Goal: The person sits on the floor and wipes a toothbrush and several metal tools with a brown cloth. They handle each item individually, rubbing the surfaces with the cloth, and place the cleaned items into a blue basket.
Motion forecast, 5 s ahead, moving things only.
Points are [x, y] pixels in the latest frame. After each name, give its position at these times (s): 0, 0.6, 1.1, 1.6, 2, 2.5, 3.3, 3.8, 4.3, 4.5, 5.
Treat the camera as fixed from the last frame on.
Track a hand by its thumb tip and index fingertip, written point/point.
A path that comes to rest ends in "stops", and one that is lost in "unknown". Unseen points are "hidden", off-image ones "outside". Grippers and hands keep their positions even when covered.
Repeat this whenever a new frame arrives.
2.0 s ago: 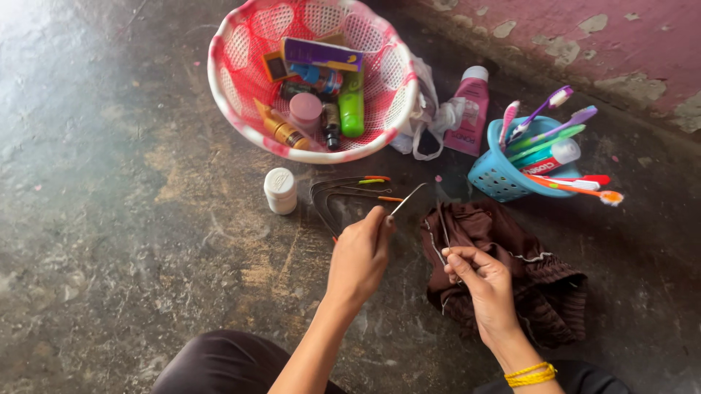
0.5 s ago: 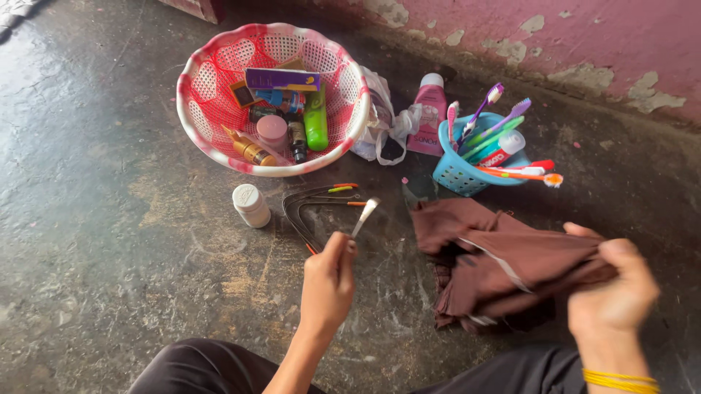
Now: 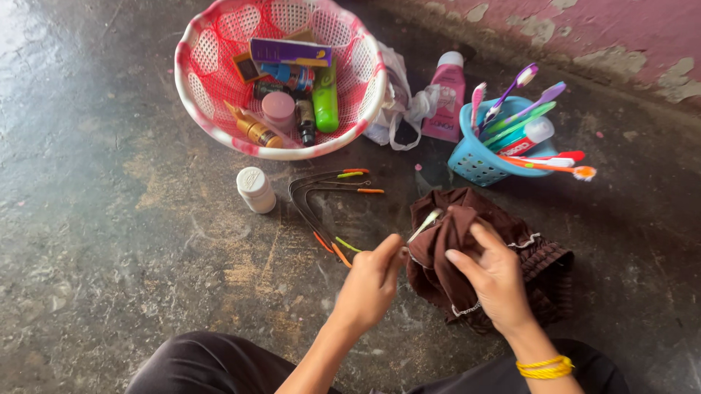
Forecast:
plain steel tongue cleaner: [425, 225] [406, 215] [387, 201] [410, 205] [416, 212] [417, 222] [368, 198] [416, 219] [439, 239] [436, 229] [438, 232]
brown cloth: [487, 257] [481, 259] [478, 256] [478, 261] [480, 257] [484, 255] [475, 258] stops
left hand: [402, 250]/[398, 257] [389, 238]/[386, 252] [372, 226]/[375, 243] [391, 231]/[387, 247] [399, 235]/[394, 252] [384, 227]/[411, 237] [361, 214]/[360, 208] [386, 245]/[390, 231] [405, 261]/[411, 242] [401, 256]/[407, 237] [402, 261]/[413, 241]
right hand: [451, 251]/[453, 221] [413, 245]/[415, 235] [416, 248]/[424, 236] [433, 245]/[435, 234] [440, 237]/[443, 228] [443, 254]/[438, 249] [484, 248]/[474, 236] [498, 240]/[503, 214] [456, 234]/[461, 225] [451, 240]/[458, 230] [453, 233]/[461, 225]

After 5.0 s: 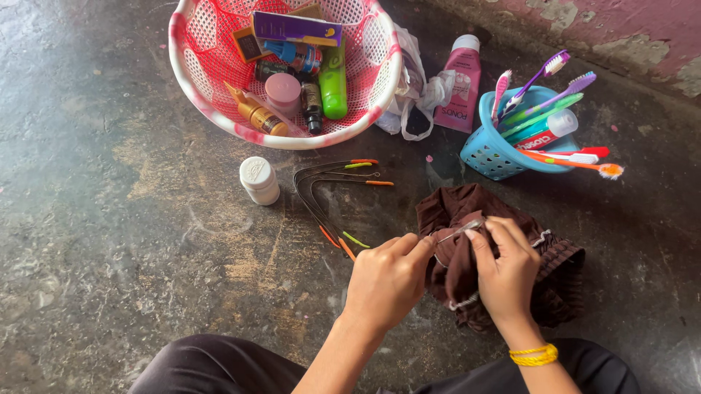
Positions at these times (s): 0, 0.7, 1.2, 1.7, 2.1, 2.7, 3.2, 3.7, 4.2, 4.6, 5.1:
plain steel tongue cleaner: [460, 232] [464, 237] [466, 244] [487, 269] [470, 262] [472, 269] [493, 283] [488, 280] [482, 290] [491, 292] [480, 288]
brown cloth: [495, 255] [500, 257] [497, 258] [491, 255] [486, 257] [484, 261] [486, 258] [501, 255] [514, 252] [519, 246] [521, 248]
left hand: [421, 261]/[433, 240] [419, 260]/[428, 242] [440, 268]/[435, 262] [451, 297]/[443, 290] [446, 284]/[437, 277] [443, 291]/[440, 283] [453, 312]/[448, 303] [454, 304]/[444, 299] [454, 316]/[450, 310] [457, 314]/[455, 307] [448, 316]/[446, 309]
right hand: [473, 231]/[481, 223] [460, 251]/[465, 245] [461, 249]/[463, 242] [463, 249]/[461, 237] [471, 251]/[475, 236] [477, 255]/[478, 240] [462, 243]/[458, 232] [483, 255]/[484, 241] [475, 257]/[476, 246] [475, 258]/[474, 248] [476, 266]/[474, 256]

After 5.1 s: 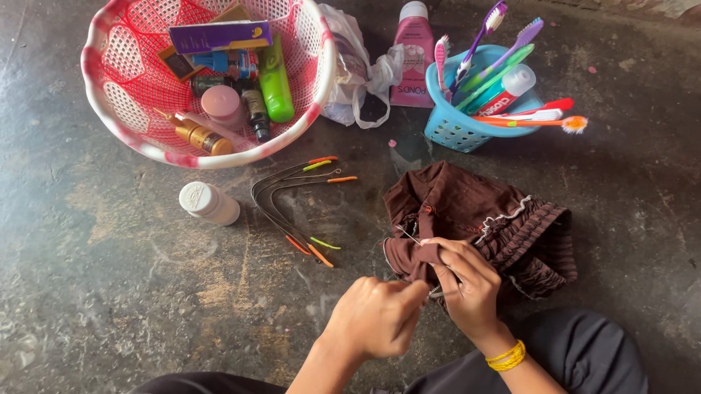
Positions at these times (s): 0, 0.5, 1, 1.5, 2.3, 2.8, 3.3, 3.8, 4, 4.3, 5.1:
plain steel tongue cleaner: [441, 278] [466, 300] [455, 316] [364, 187] [429, 241] [428, 249] [433, 252] [452, 282] [436, 257] [447, 265] [409, 226]
brown cloth: [478, 230] [470, 231] [469, 235] [457, 240] [454, 244] [454, 240] [450, 241] [453, 240] [453, 240] [450, 241] [447, 241]
left hand: [412, 313]/[409, 306] [439, 326]/[423, 306] [428, 289]/[426, 275] [345, 233]/[346, 217] [404, 275]/[407, 268] [404, 284]/[411, 275] [404, 282]/[403, 278] [408, 307]/[413, 299] [406, 285]/[408, 274] [411, 298]/[413, 292] [385, 260]/[389, 253]
right hand: [436, 256]/[432, 247] [428, 258]/[428, 248] [424, 265]/[422, 250] [484, 245]/[488, 222] [431, 231]/[428, 225] [422, 254]/[414, 232] [428, 238]/[420, 228] [425, 238]/[427, 226] [433, 240]/[433, 234] [431, 232]/[429, 222] [429, 238]/[430, 200]

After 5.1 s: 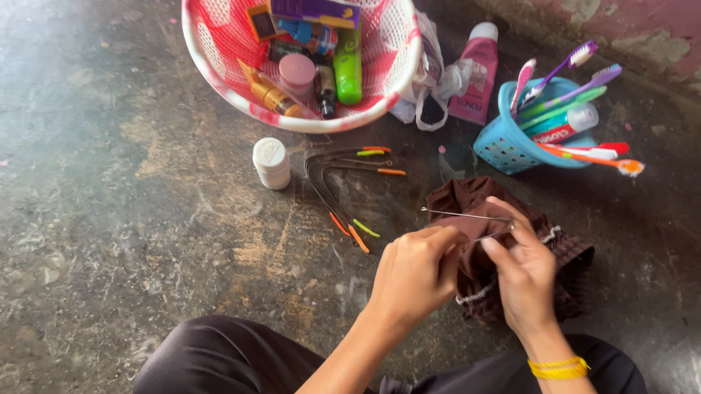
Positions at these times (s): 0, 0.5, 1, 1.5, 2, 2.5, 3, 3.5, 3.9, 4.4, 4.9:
plain steel tongue cleaner: [487, 224] [498, 229] [481, 236] [510, 239] [477, 222] [463, 195] [485, 243] [483, 253] [444, 205] [453, 211] [442, 204]
brown cloth: [505, 248] [502, 249] [501, 248] [505, 246] [499, 251] [497, 251] [495, 258] [495, 262] [491, 259] stops
left hand: [456, 252]/[460, 246] [457, 260]/[460, 252] [450, 252]/[458, 239] [457, 266]/[464, 256] [456, 265]/[464, 259] [434, 231]/[437, 227] [458, 274]/[454, 265] [463, 245]/[463, 218] [426, 207]/[428, 213] [433, 216]/[428, 221] [428, 215]/[423, 217]
right hand: [488, 242]/[494, 208] [486, 225]/[481, 222] [480, 242]/[473, 231] [458, 235]/[452, 225] [480, 227]/[478, 207] [496, 251]/[483, 223] [476, 258]/[467, 248] [483, 271]/[472, 269] [457, 248]/[450, 237] [452, 231]/[452, 221] [490, 247]/[491, 230]

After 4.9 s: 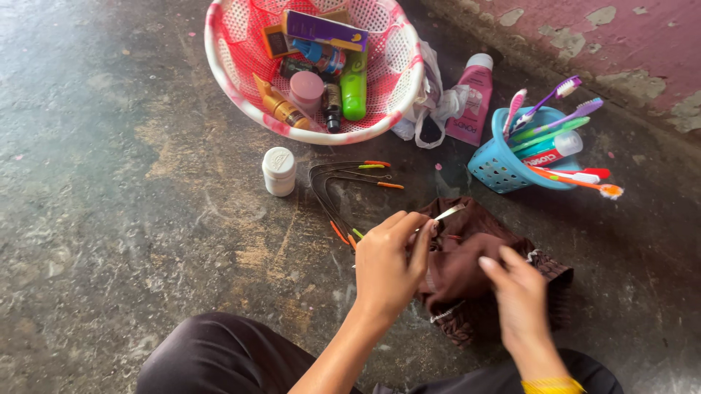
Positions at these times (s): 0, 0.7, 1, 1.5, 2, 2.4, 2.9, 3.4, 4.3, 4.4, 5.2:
plain steel tongue cleaner: [447, 214] [465, 233] [479, 249] [485, 250] [472, 236] [464, 242] [483, 243] [480, 253] [568, 240] [582, 238] [558, 207]
left hand: [434, 224]/[429, 226] [456, 252]/[448, 253] [463, 259]/[457, 257] [463, 268]/[459, 267] [459, 244]/[449, 249] [457, 250]/[454, 246] [464, 254]/[455, 256] [462, 260]/[449, 262] [543, 266]/[540, 255] [557, 247]/[552, 242] [534, 188]/[558, 136]
right hand: [489, 260]/[489, 243] [476, 240]/[472, 227] [466, 249]/[459, 233] [469, 239]/[465, 232] [477, 248]/[478, 236] [485, 239]/[483, 227] [477, 257]/[476, 243] [504, 238]/[506, 226] [539, 257]/[546, 214] [548, 252]/[534, 227] [559, 209]/[552, 205]

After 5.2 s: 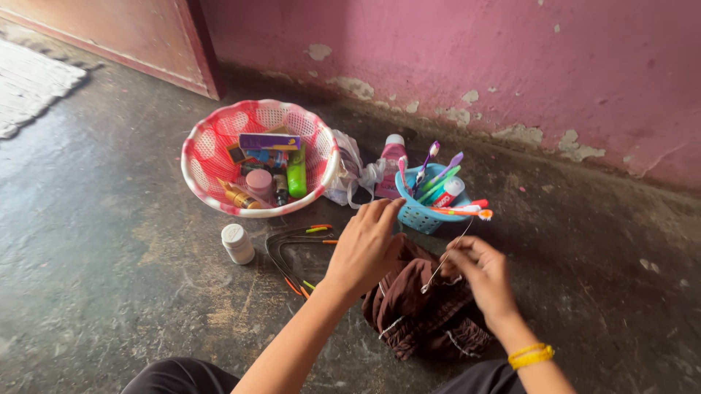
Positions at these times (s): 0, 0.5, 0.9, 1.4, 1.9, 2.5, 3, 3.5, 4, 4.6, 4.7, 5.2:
plain steel tongue cleaner: [451, 252] [441, 236] [415, 232] [403, 230] stops
green-tipped tongue cleaner: [283, 246] [283, 246] [283, 246] [283, 246] [276, 258] [321, 263] [335, 267] [327, 256] stops
left hand: [400, 240]/[401, 200] [359, 260]/[361, 230] [308, 270]/[316, 246] [263, 284]/[269, 268] [259, 274]/[259, 263] [283, 280]/[259, 242] [304, 286]/[316, 288] [299, 271]/[310, 277] [299, 273]/[310, 280] [304, 272]/[314, 280] stops
right hand: [451, 253]/[448, 250] [444, 231]/[441, 231] [415, 230]/[413, 230] [396, 253]/[398, 240] [295, 300]/[300, 291] [332, 313]/[331, 309] [401, 304]/[397, 291] [384, 252]/[384, 228] [387, 250]/[374, 238] [427, 222]/[429, 210] [425, 219]/[428, 209] [436, 267]/[447, 264]

